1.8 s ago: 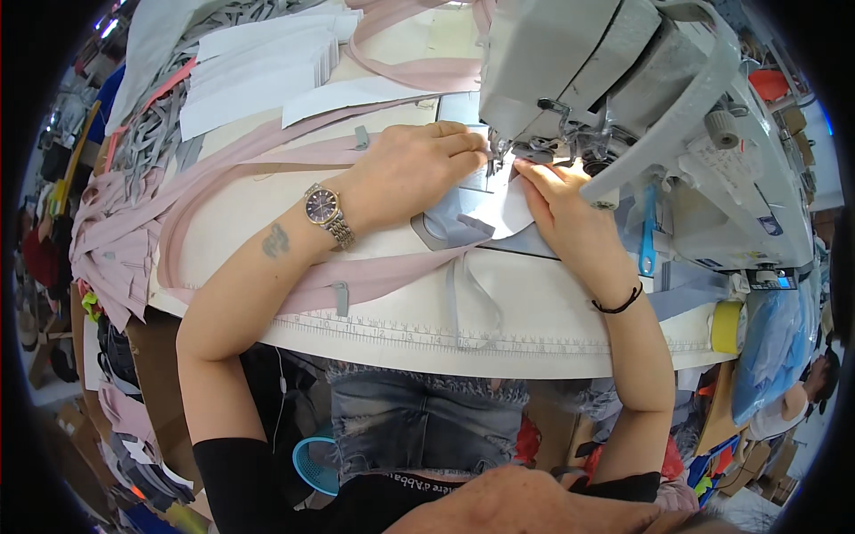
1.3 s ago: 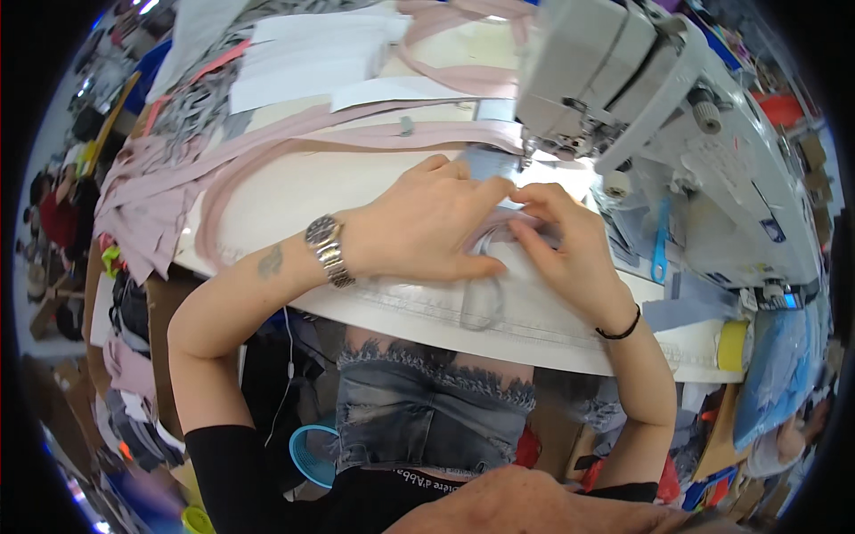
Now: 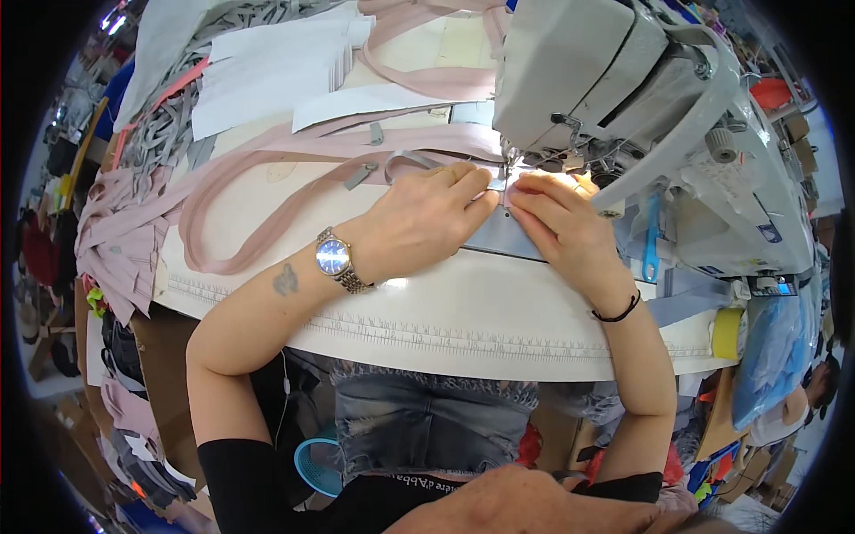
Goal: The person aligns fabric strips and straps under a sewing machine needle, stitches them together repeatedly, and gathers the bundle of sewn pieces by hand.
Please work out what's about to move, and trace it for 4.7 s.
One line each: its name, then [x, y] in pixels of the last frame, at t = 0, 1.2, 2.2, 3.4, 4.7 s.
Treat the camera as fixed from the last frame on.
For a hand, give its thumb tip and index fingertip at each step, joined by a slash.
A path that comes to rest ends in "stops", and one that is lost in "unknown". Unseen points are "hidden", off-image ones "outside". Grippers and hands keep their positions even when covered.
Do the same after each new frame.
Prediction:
pink zipper strap with grey fabric panel: [195, 234] [257, 249] [266, 252] [357, 283] [355, 327]
left hand: [465, 213]/[490, 193] [454, 176]/[458, 155] [433, 202]/[442, 186] [439, 150]/[443, 145] [440, 156]/[442, 146]
right hand: [520, 212]/[518, 198] [519, 189]/[516, 176] [499, 242]/[483, 227] [463, 279]/[453, 241] [453, 309]/[453, 219]

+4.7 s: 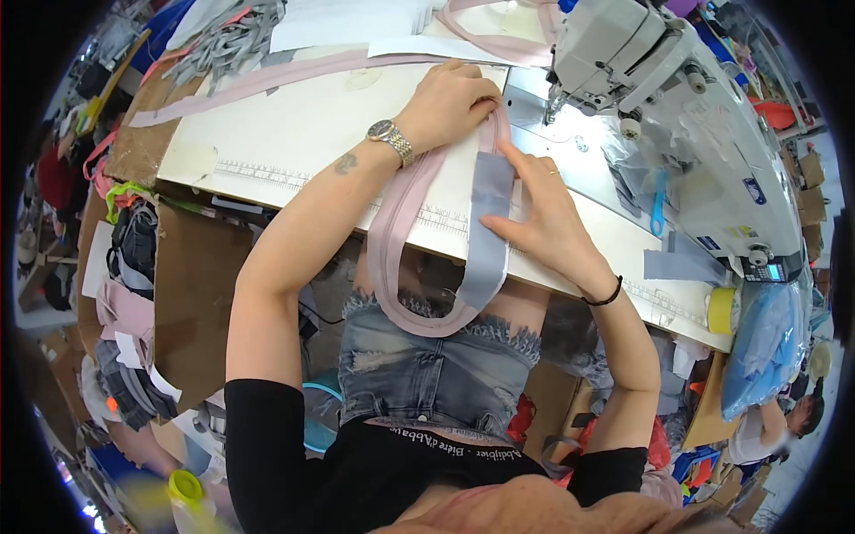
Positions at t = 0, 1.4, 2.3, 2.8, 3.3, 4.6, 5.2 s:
pink zipper strap with grey fabric panel: [394, 234] [424, 195] [414, 205] [411, 200] [420, 186] [424, 194] [427, 195]
left hand: [493, 102]/[494, 95] [531, 121]/[525, 109] [519, 137]/[525, 116] [513, 130]/[529, 119] [510, 117]/[525, 111] [516, 129]/[528, 120] [518, 144]/[531, 136]
right hand: [491, 222]/[504, 142] [539, 174]/[534, 149] [525, 212]/[513, 184] [524, 186]/[514, 156] [524, 211]/[512, 182] [544, 192]/[535, 153] [536, 187]/[527, 166]

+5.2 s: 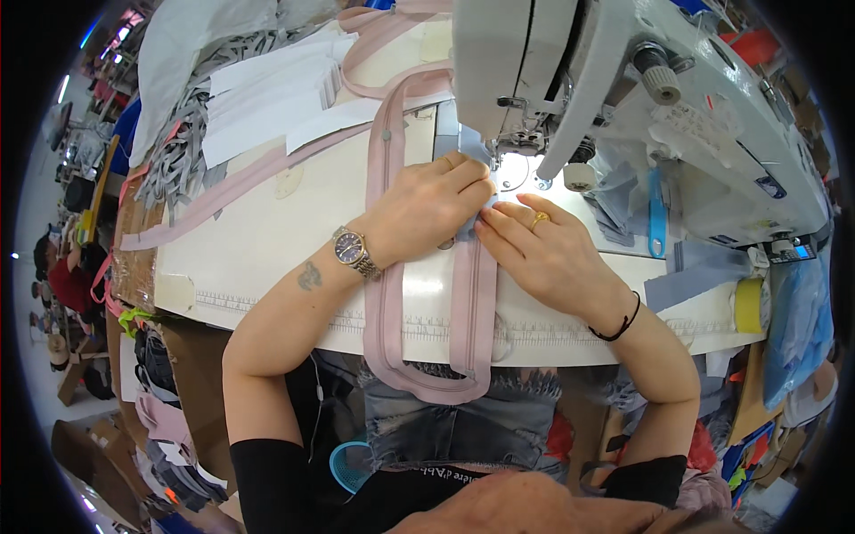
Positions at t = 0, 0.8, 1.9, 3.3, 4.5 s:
pink zipper strap with grey fabric panel: [385, 294] [384, 282] [306, 322] [426, 266] [409, 249]
left hand: [471, 203]/[482, 191] [465, 182]/[477, 157] [411, 348]/[412, 335] [480, 225]/[483, 166] [475, 206]/[474, 152]
right hand: [502, 248]/[485, 228] [500, 240]/[480, 207] [373, 238]/[338, 227] [514, 235]/[506, 219] [508, 292]/[496, 279]

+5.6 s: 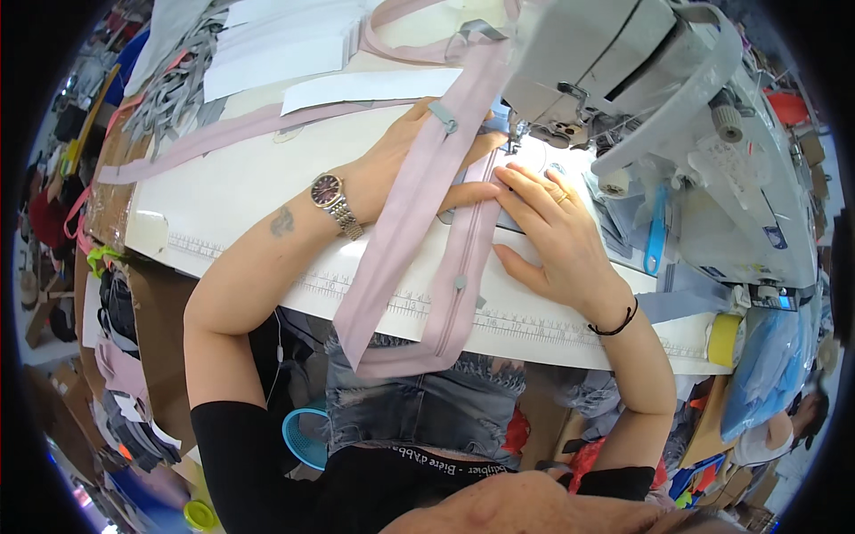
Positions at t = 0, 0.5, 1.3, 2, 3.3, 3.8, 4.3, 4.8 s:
pink zipper strap with grey fabric panel: [401, 234] [401, 207] outside stops
pink zipper strap with white and grey end strips: [240, 129] [240, 129] [219, 153] [306, 259] [280, 223] [353, 251] [257, 194] [237, 205]
left hand: [490, 188]/[494, 131] [473, 126]/[484, 113] [208, 179]/[208, 177] [354, 231]/[350, 223] [241, 109]/[239, 81] [441, 162]/[435, 130] [389, 185]/[385, 177] [458, 235]/[468, 208]
right hand: [501, 246]/[501, 191] [510, 244]/[506, 209] [521, 228]/[513, 198] [268, 336]/[257, 300] [336, 249]/[301, 209] [502, 261]/[459, 223] [503, 232]/[478, 197] [489, 244]/[475, 207]

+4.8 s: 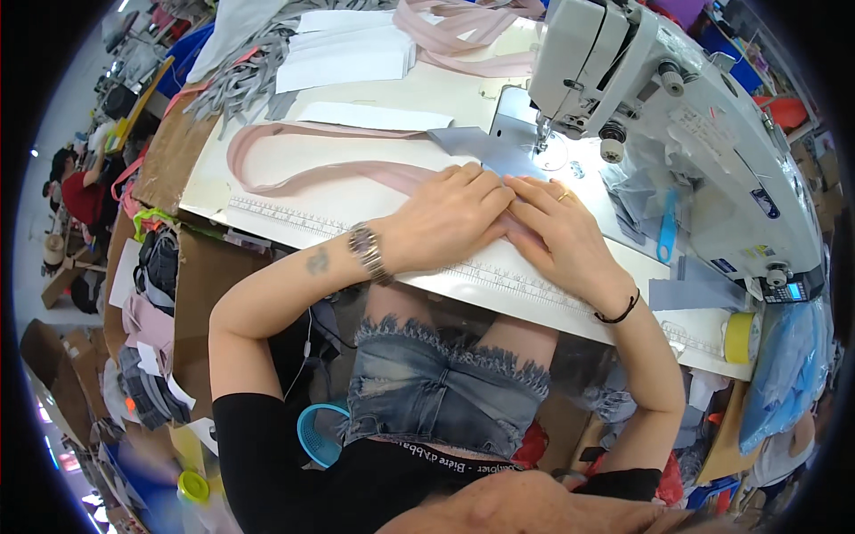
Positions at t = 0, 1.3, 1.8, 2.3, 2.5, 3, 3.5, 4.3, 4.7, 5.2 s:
pink zipper strap with white and grey end strips: [301, 178] [331, 129] [344, 127] [314, 154] [312, 157] [335, 137] [336, 157] [344, 157] [324, 171] [279, 194]
narrow grey ribbon: hidden hidden hidden hidden hidden hidden hidden [291, 111] [548, 291] [527, 274]
left hand: [490, 220]/[500, 196] [488, 187]/[513, 170] [499, 191]/[520, 171] [500, 190]/[517, 173] [468, 148]/[482, 131] [333, 119]/[332, 106] [330, 94]/[322, 100] [307, 119]/[310, 108] [545, 266]/[542, 256] [535, 215]/[537, 209]
right hand: [517, 229]/[505, 196] [532, 217]/[528, 196] [534, 219]/[530, 196] [552, 209]/[540, 187] [555, 205]/[542, 189] [550, 201]/[539, 183] [547, 200]/[538, 183] [561, 199]/[546, 185] [563, 184]/[552, 177] [562, 194]/[547, 180]

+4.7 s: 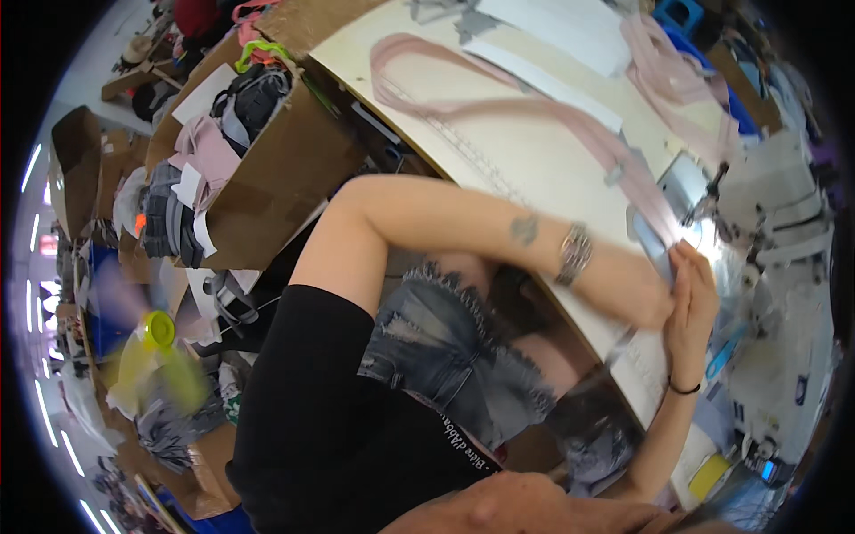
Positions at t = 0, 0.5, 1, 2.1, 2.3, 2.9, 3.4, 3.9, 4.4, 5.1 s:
pink zipper strap with white and grey end strips: [488, 107] [445, 100] [542, 103] [537, 100] [542, 102] [533, 101] [454, 110] [510, 104] [540, 96] [544, 96]
narrow grey ribbon: [621, 344] [612, 319] [589, 363] [657, 250] [658, 237] [659, 236] [650, 219] [644, 192] [643, 199] [613, 164]
left hand: [632, 323]/[634, 313] [650, 275]/[654, 272] [576, 338]/[587, 334] [646, 243]/[657, 242] [648, 226]/[658, 224] [641, 226]/[654, 223] [630, 190]/[644, 188] [485, 61]/[473, 52] [501, 40]/[497, 34] [643, 234]/[661, 235]
right hand: [685, 267]/[677, 253] [679, 274]/[674, 253] [669, 261]/[668, 248] [662, 273]/[663, 253] [659, 273]/[661, 255] [660, 278]/[661, 255] [667, 280]/[672, 253] [668, 270]/[673, 248] [662, 265]/[667, 248] [657, 277]/[663, 259]

